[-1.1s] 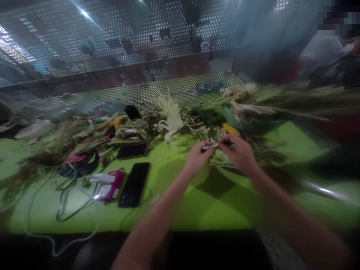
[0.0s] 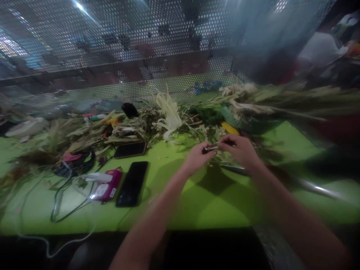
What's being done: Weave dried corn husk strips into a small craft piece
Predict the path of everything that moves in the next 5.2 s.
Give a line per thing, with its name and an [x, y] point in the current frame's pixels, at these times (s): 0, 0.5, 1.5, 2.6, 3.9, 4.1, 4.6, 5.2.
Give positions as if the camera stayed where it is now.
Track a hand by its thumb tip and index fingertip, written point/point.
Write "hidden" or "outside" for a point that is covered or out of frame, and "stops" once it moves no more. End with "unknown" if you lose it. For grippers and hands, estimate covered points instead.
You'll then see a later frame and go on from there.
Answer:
left hand: [216, 153]/[215, 151] [212, 146]/[212, 148] [215, 149]/[215, 149] [212, 147]/[211, 149] [211, 146]/[212, 146] [212, 146]/[213, 146] [215, 150]/[216, 149] [213, 150]/[214, 151]

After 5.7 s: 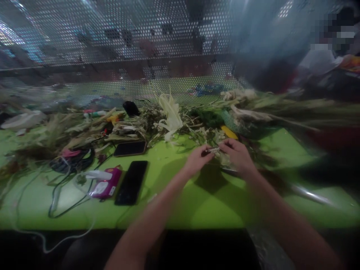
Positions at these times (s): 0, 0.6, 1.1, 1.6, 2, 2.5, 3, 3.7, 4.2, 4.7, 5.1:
small woven corn husk craft piece: [214, 152] [216, 152] [216, 153] [214, 157] [204, 171] [206, 170] [208, 160] [206, 158] [210, 160] stops
pale dried corn husk strip: hidden hidden hidden hidden hidden [214, 148] [213, 147] [213, 149] [212, 147] [207, 147] [210, 147]
left hand: [214, 154]/[214, 153] [215, 159]/[211, 159] [212, 152]/[212, 157] [212, 154]/[213, 153] [209, 166]/[209, 165] [208, 154]/[214, 138] [213, 152]/[211, 156] [205, 145]/[206, 149] [216, 151]/[213, 152] [211, 150]/[210, 151] [212, 152]/[209, 153]
right hand: [219, 145]/[221, 148] [221, 143]/[224, 145] [220, 144]/[221, 146] [218, 147]/[218, 149] [222, 153]/[224, 155] [219, 154]/[220, 153] [217, 151]/[217, 145] [217, 152]/[220, 153] [214, 151]/[219, 156] [215, 154]/[214, 152] [212, 156]/[214, 156]

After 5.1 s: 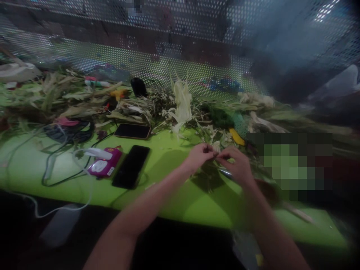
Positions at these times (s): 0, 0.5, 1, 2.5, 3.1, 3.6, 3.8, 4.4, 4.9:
small woven corn husk craft piece: [211, 162] [213, 162] [213, 163] [205, 161] [206, 159] [206, 160] [206, 159] [205, 154] [212, 156]
pale dried corn husk strip: [217, 149] [219, 150] [216, 148] hidden hidden hidden [215, 140] [212, 136] [216, 140]
left hand: [218, 154]/[214, 154] [221, 158]/[217, 155] [218, 157]/[216, 156] [210, 144]/[210, 146] [211, 144]/[212, 146] [212, 145]/[214, 147] [216, 145]/[219, 146] [209, 140]/[209, 147] [217, 146]/[216, 153]
right hand: [218, 158]/[219, 159] [220, 155]/[224, 155] [220, 156]/[221, 155] [258, 183]/[253, 183] [231, 143]/[230, 143] [230, 144]/[228, 144] [223, 149]/[220, 149] [215, 143]/[217, 139] [226, 145]/[228, 144]

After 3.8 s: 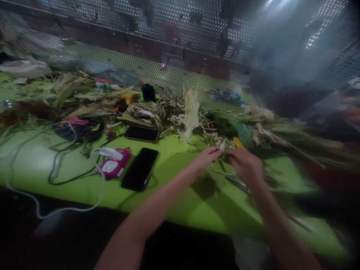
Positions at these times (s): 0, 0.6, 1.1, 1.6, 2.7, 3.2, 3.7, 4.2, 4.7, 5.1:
small woven corn husk craft piece: [214, 165] [213, 160] [220, 162] [215, 163] stops
pale dried corn husk strip: [222, 147] [220, 143] [224, 147] [217, 141] [216, 143] [221, 147] [215, 144] [222, 152] [222, 145] [221, 144]
left hand: [224, 151]/[225, 153] [217, 147]/[217, 153] [226, 152]/[224, 159] [219, 150]/[217, 154] [221, 154]/[217, 154] [222, 155]/[219, 154] [220, 156]/[217, 153] stops
right hand: [230, 155]/[227, 155] [224, 149]/[225, 146] [235, 151]/[235, 151] [222, 157]/[221, 157] [222, 157]/[221, 156] [222, 157]/[224, 156] [223, 156]/[223, 155] [224, 156]/[223, 157] [222, 156]/[222, 155] [222, 156]/[221, 155]

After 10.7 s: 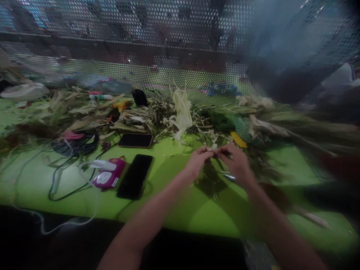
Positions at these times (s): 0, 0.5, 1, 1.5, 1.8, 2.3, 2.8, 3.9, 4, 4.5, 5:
pale dried corn husk strip: [214, 148] [214, 145] [217, 150] [215, 147] [215, 147] [217, 153] [215, 151] [223, 152] [223, 152] [219, 155] [217, 153]

